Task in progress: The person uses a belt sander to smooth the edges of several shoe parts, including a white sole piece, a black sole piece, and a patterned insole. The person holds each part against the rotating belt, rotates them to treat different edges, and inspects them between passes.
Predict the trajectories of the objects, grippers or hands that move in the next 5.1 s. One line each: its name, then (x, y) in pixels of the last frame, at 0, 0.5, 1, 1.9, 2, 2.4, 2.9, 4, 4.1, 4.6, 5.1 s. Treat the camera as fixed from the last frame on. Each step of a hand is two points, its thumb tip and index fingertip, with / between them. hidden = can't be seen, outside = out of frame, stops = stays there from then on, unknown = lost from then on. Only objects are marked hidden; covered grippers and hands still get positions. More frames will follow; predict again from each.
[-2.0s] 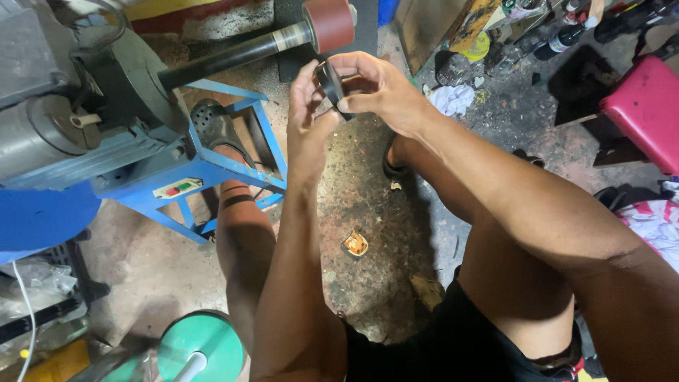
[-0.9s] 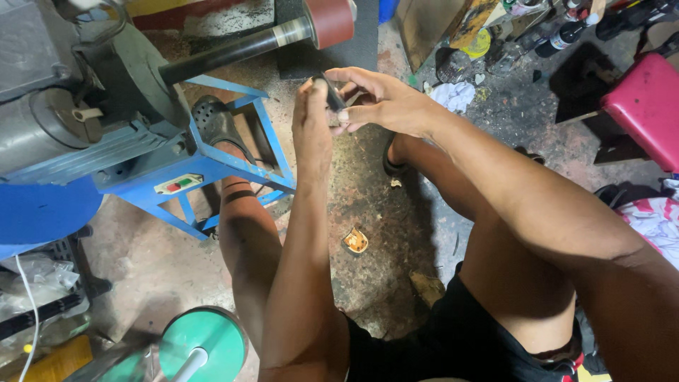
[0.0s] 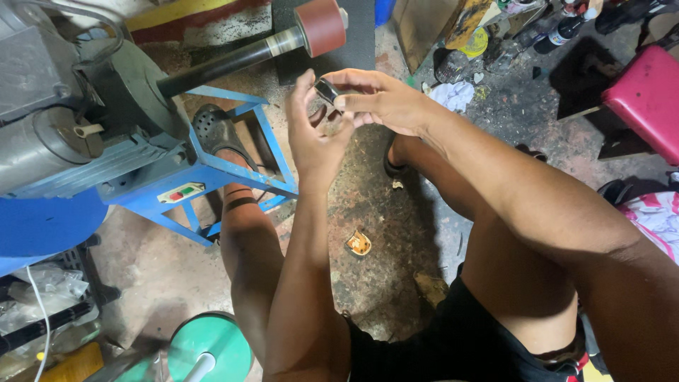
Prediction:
black ribbed heel piece with orange glue backing: (329, 95) (318, 77) (317, 69) (320, 80) (327, 89) (340, 96) (347, 99) (360, 120) (357, 106) (343, 115) (323, 92)
left hand: (348, 116)/(310, 74) (343, 92)/(302, 63) (340, 80)/(304, 53) (343, 93)/(311, 55) (334, 102)/(312, 58) (320, 107)/(330, 62) (321, 100)/(337, 73) (328, 94)/(345, 84) (322, 94)/(344, 88) (320, 98)/(335, 96) (309, 87)/(313, 74)
right hand: (340, 106)/(321, 84) (325, 90)/(311, 73) (321, 81)/(312, 75) (332, 91)/(322, 67) (345, 83)/(332, 73) (369, 110)/(364, 84) (374, 138)/(349, 61) (377, 128)/(355, 89) (374, 118)/(360, 86) (348, 132)/(345, 91) (320, 122)/(320, 84)

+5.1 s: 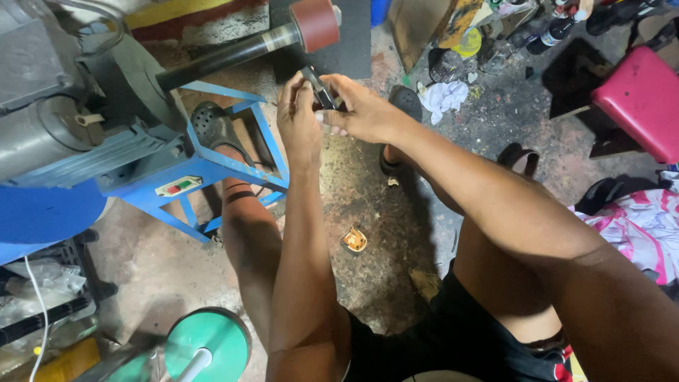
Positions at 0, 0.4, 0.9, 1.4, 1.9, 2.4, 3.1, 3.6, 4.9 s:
black ribbed heel piece with orange glue backing: (318, 89) (313, 75) (320, 70) (322, 72) (320, 70) (319, 66) (343, 122) (402, 190) (406, 221)
left hand: (304, 84)/(308, 72) (300, 71)/(307, 59) (302, 64)/(309, 51) (307, 70)/(314, 57) (299, 64)/(306, 47) (302, 68)/(308, 46) (315, 110)/(336, 92) (379, 205)/(380, 170) (400, 248)/(400, 210)
right hand: (315, 118)/(315, 81) (314, 103)/(314, 82) (316, 94)/(317, 76) (320, 104)/(327, 82) (316, 91)/(320, 72) (319, 95)/(320, 70) (343, 158)/(348, 103) (392, 218)/(403, 189) (417, 223)/(395, 195)

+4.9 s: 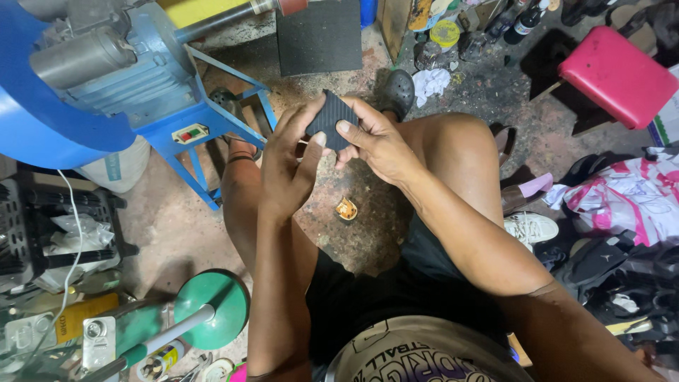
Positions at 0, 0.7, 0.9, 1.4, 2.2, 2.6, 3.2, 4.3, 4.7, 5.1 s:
black ribbed heel piece with orange glue backing: (332, 120) (302, 62) (296, 39) (276, 10) (281, 3) (282, 15) (329, 95) (373, 67) (353, 67) (339, 82)
left hand: (323, 137)/(320, 100) (319, 84)/(297, 47) (312, 57)/(292, 28) (292, 23)/outside (296, 18)/outside (301, 34)/outside (168, 143)/(177, 137) (350, 200)/(343, 185) (261, 156)/(265, 160) (184, 144)/(191, 140)
right hand: (343, 124)/(329, 107) (311, 78)/(305, 66) (298, 51)/(293, 42) (280, 19)/(277, 17) (284, 13)/(280, 10) (290, 32)/(284, 20) (331, 115)/(325, 92) (399, 35)/(346, 68) (376, 39)/(339, 60) (355, 58)/(336, 70)

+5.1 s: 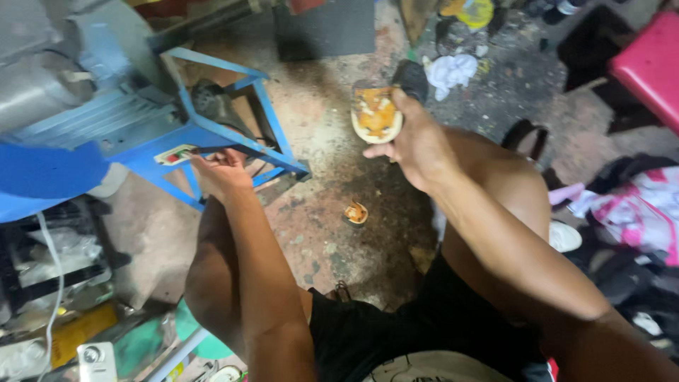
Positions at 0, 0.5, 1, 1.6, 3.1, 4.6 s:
black ribbed heel piece with orange glue backing: (377, 115) (352, 88) (314, 49) (309, 11) (315, 15) (316, 13)
left hand: (189, 157)/(196, 148) (319, 139)/(287, 97) (323, 75)/(302, 34) (313, 29)/(303, 5) (318, 33)/(296, 1) (319, 36)/(296, 3)
right hand: (401, 90)/(372, 98) (369, 91)/(360, 88) (333, 67)/(321, 25) (326, 22)/outside (332, 33)/outside (339, 30)/outside

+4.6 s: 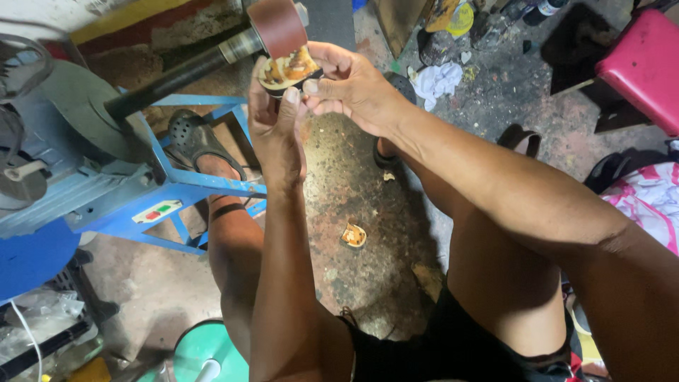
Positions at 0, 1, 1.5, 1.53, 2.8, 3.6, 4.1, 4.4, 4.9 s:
black ribbed heel piece with orange glue backing: (289, 70) (302, 54) (318, 43) (318, 42) (331, 116) (296, 174) (293, 178) (306, 193) (322, 159)
heel piece with cream rim and orange glue backing: (354, 236) (354, 236) (354, 236) (354, 236) (354, 236) (355, 228) (353, 228) (338, 152) (312, 97)
left hand: (293, 94)/(266, 62) (296, 79)/(288, 50) (315, 72)/(312, 54) (315, 70)/(313, 54) (311, 112)/(313, 100) (264, 121)/(291, 134) (277, 127)/(283, 130) (304, 150)/(295, 139) (310, 110)/(306, 81)
right hand: (313, 86)/(298, 52) (318, 73)/(312, 34) (335, 56)/(326, 23) (335, 54)/(328, 22) (349, 131)/(324, 89) (360, 230)/(362, 220) (358, 225)/(357, 221) (357, 152)/(357, 151) (343, 77)/(331, 87)

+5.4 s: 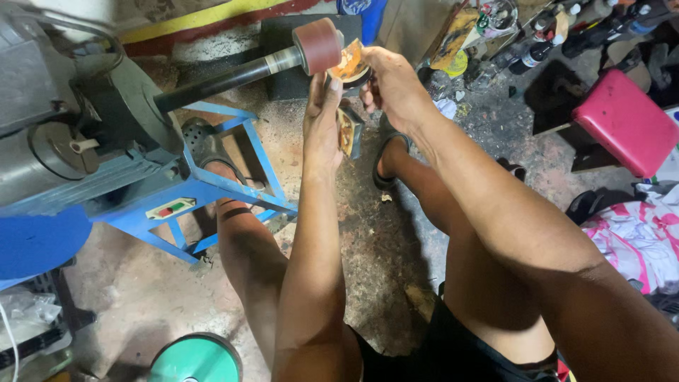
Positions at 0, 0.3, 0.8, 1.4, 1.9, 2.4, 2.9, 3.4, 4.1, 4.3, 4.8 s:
black ribbed heel piece with orange glue backing: (348, 133) (355, 124) (357, 138) (356, 126) (348, 151) (343, 147) (335, 134) (331, 137) (332, 139) (329, 140) (316, 133)
heel piece with cream rim and orange glue backing: (349, 64) (350, 57) (355, 70) (351, 64) (351, 93) (338, 93) (328, 78) (330, 78) (328, 81) (328, 82) (310, 81)
left hand: (337, 80)/(337, 58) (338, 73)/(342, 59) (342, 87)/(334, 61) (339, 76)/(343, 64) (331, 101)/(330, 86) (344, 112)/(320, 80) (327, 95)/(307, 67) (325, 95)/(306, 65) (325, 101)/(304, 72) (313, 98)/(305, 76) (281, 92)/(307, 77)
right hand: (367, 48)/(358, 66) (367, 44)/(359, 62) (369, 53)/(361, 73) (364, 47)/(360, 69) (368, 78)/(353, 82) (355, 78)/(338, 78) (341, 88)/(327, 63) (340, 90)/(326, 64) (340, 91)/(330, 69) (337, 93)/(331, 71) (326, 92)/(323, 81)

